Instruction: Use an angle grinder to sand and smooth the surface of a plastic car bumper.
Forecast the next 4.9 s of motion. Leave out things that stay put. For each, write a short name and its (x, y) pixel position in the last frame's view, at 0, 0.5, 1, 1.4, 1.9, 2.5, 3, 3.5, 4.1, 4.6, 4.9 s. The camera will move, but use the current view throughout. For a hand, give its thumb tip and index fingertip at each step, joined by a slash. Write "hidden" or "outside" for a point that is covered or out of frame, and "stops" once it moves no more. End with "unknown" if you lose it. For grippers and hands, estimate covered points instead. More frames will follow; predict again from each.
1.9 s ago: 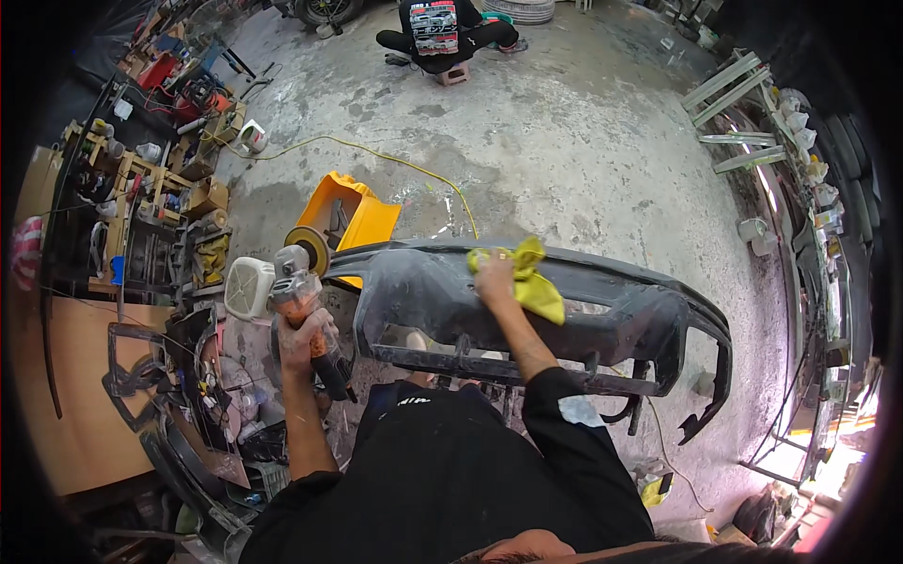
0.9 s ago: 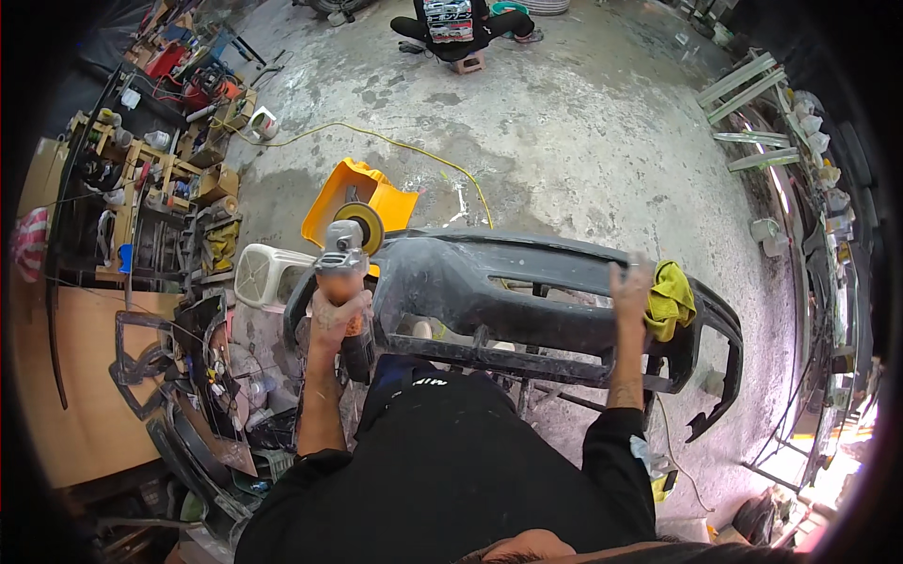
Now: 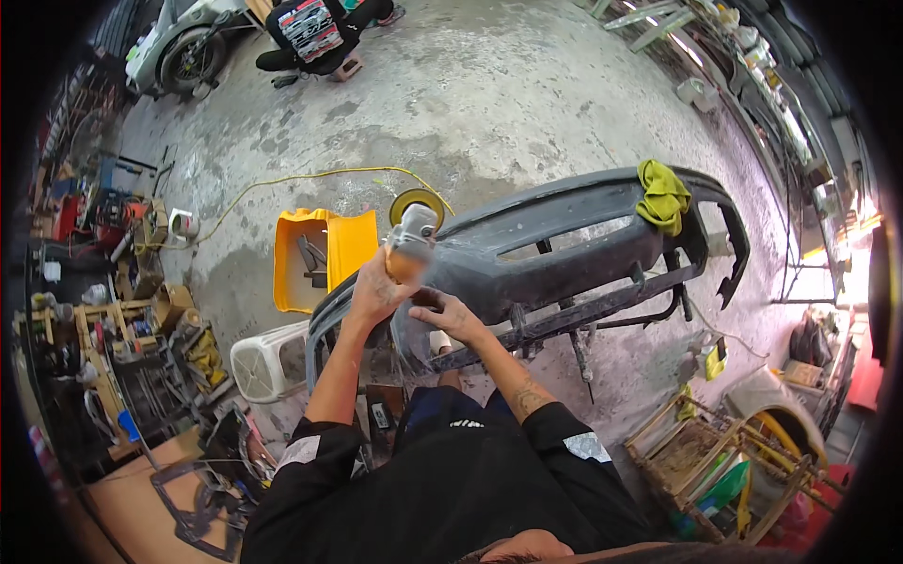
orange and silver angle grinder: (406, 258) (436, 243) (438, 246) (437, 246) (434, 243) (439, 243) (441, 243) (434, 235) stops
left hand: (416, 278)/(404, 255) (443, 263)/(428, 238) (441, 267)/(427, 235) (437, 265)/(430, 233) (432, 263)/(428, 237) (438, 261)/(432, 234) (441, 262)/(431, 234) (429, 255)/(425, 227) (427, 254)/(419, 223) (421, 248)/(420, 223) (429, 256)/(423, 229)
right hand: (411, 314)/(414, 292) (423, 272)/(409, 251) (429, 268)/(407, 253) (436, 257)/(404, 249) (437, 255)/(400, 248) (442, 255)/(402, 249) (442, 255)/(402, 250) (431, 250)/(394, 248) (423, 248)/(385, 255) (426, 247)/(384, 263) (429, 247)/(387, 264)

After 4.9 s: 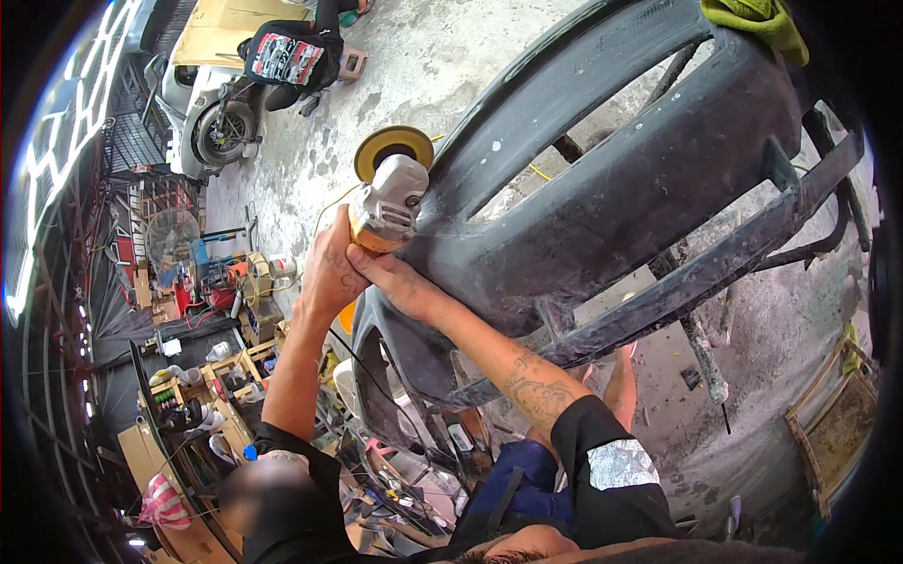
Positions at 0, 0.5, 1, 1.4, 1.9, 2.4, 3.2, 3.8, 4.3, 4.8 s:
orange and silver angle grinder: (384, 220) (381, 220) (389, 217) (389, 215) (390, 214) (395, 210) (391, 208) (395, 205) (384, 216) (391, 213)
left hand: (386, 252)/(361, 219) (382, 250)/(358, 214) (381, 249)/(360, 206) (380, 249)/(355, 199) (377, 242)/(364, 210) (381, 241)/(365, 207) (394, 243)/(361, 209) (396, 243)/(365, 203) (379, 247)/(355, 207) (380, 248)/(357, 210)
right hand: (355, 248)/(342, 283) (353, 248)/(342, 281) (356, 247)/(344, 278) (359, 244)/(342, 276) (357, 246)/(344, 277) (361, 240)/(343, 240) (361, 238)/(348, 229) (364, 233)/(349, 224) (354, 249)/(346, 237) (361, 242)/(342, 252)

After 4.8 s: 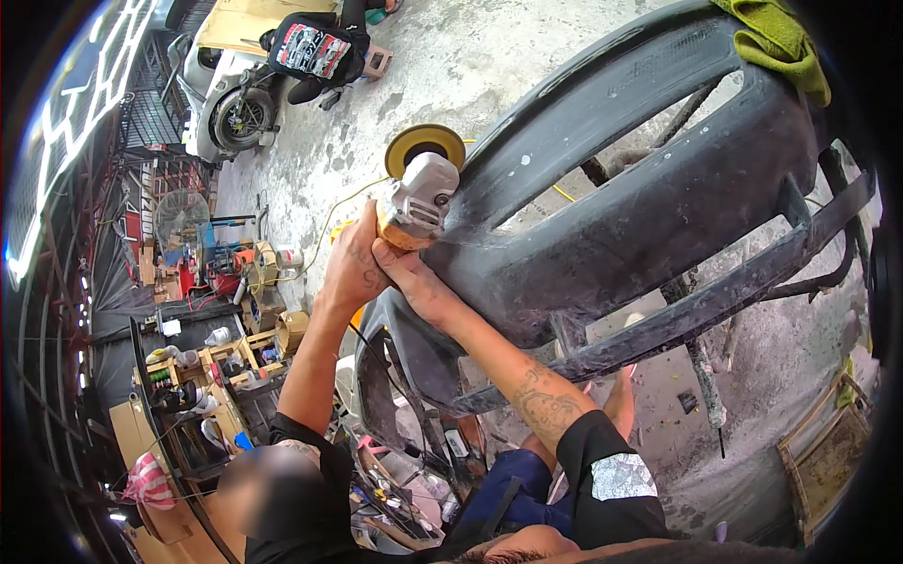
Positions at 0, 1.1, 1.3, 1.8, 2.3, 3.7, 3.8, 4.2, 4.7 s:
orange and silver angle grinder: (412, 216) (407, 223) (408, 222) (410, 211) (415, 205) (414, 201) stops
left hand: (398, 250)/(378, 210) (406, 258)/(380, 222) (406, 258)/(381, 220) (396, 242)/(381, 207) (408, 246)/(381, 186) (412, 239)/(390, 195) stops
right hand: (382, 242)/(359, 251) (372, 256)/(357, 252) (371, 257)/(357, 256) (374, 244)/(366, 225) (379, 234)/(367, 228) (382, 228)/(362, 233) (381, 227)/(362, 233) (377, 228)/(362, 222) (380, 222)/(361, 219)

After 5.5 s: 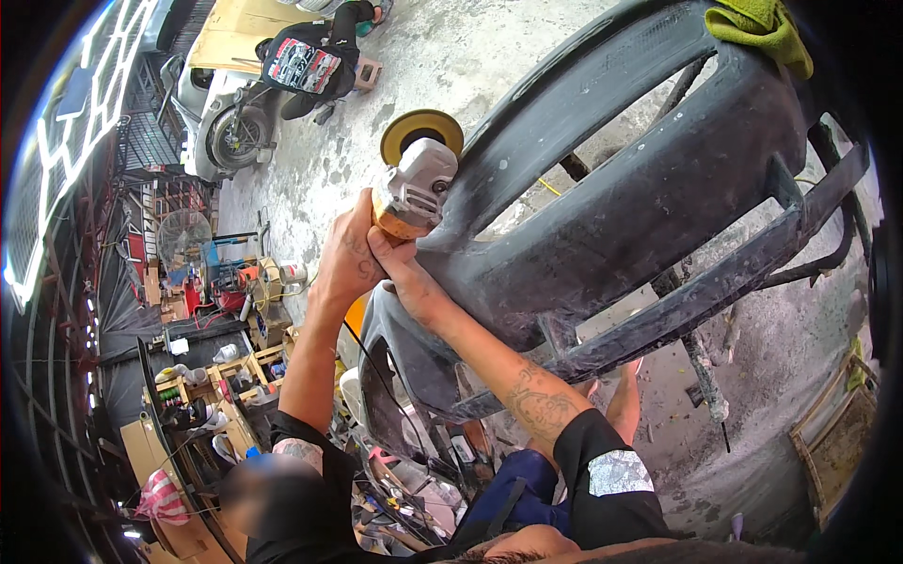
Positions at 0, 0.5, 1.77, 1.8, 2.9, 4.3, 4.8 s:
orange and silver angle grinder: (408, 203) (409, 200) (411, 194) (411, 194) (406, 197) (383, 202) (302, 367)
left hand: (412, 245)/(382, 209) (412, 239)/(380, 205) (414, 235)/(385, 195) (413, 235)/(385, 195) (410, 241)/(384, 195) (391, 240)/(361, 210) (325, 383)/(312, 368)
right hand: (376, 232)/(363, 224) (379, 227)/(371, 215) (380, 222)/(372, 211) (380, 223)/(373, 211) (375, 227)/(374, 213) (361, 249)/(360, 225) (584, 436)/(575, 416)

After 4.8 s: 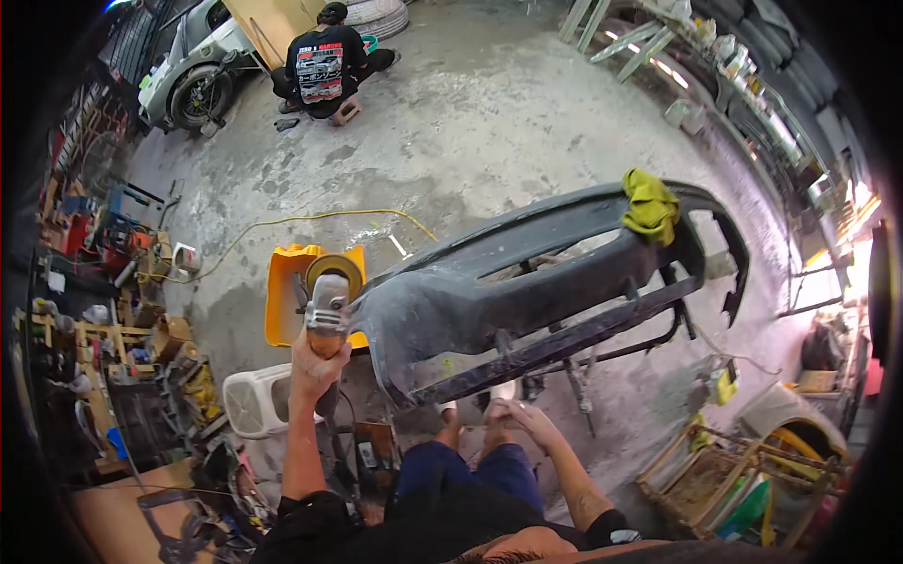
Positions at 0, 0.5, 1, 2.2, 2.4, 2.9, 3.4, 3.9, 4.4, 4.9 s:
orange and silver angle grinder: (326, 330) (315, 385) (363, 395) (434, 529) (405, 545) outside outside outside (428, 551) (409, 541)
left hand: (347, 346)/(333, 334) (336, 399)/(337, 390) (379, 414)/(381, 399) (468, 532)/(454, 512) (437, 552)/(423, 533) outside/(366, 558) outside outside (538, 556)/(539, 559) outside
right hand: (509, 411)/(497, 405) (573, 495)/(571, 500) (583, 462)/(580, 462) (645, 443)/(643, 443) (625, 456)/(622, 451) outside/(445, 545) outside outside (485, 554)/(468, 539) (452, 553)/(443, 534)

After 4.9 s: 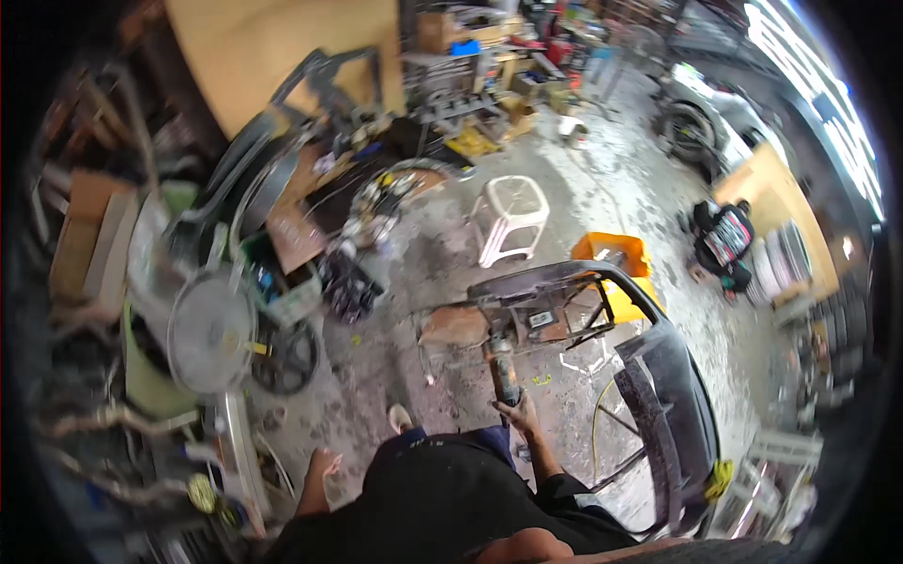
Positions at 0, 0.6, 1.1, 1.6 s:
orange and silver angle grinder: (502, 361) (476, 335) (469, 327) (473, 328)
left hand: (344, 451)/(341, 454) (325, 391)/(324, 394) (311, 426)/(308, 431) (308, 434)/(304, 437)
right hand: (497, 403)/(511, 393) (488, 371)/(500, 349) (492, 347)/(493, 332) (495, 347)/(494, 322)

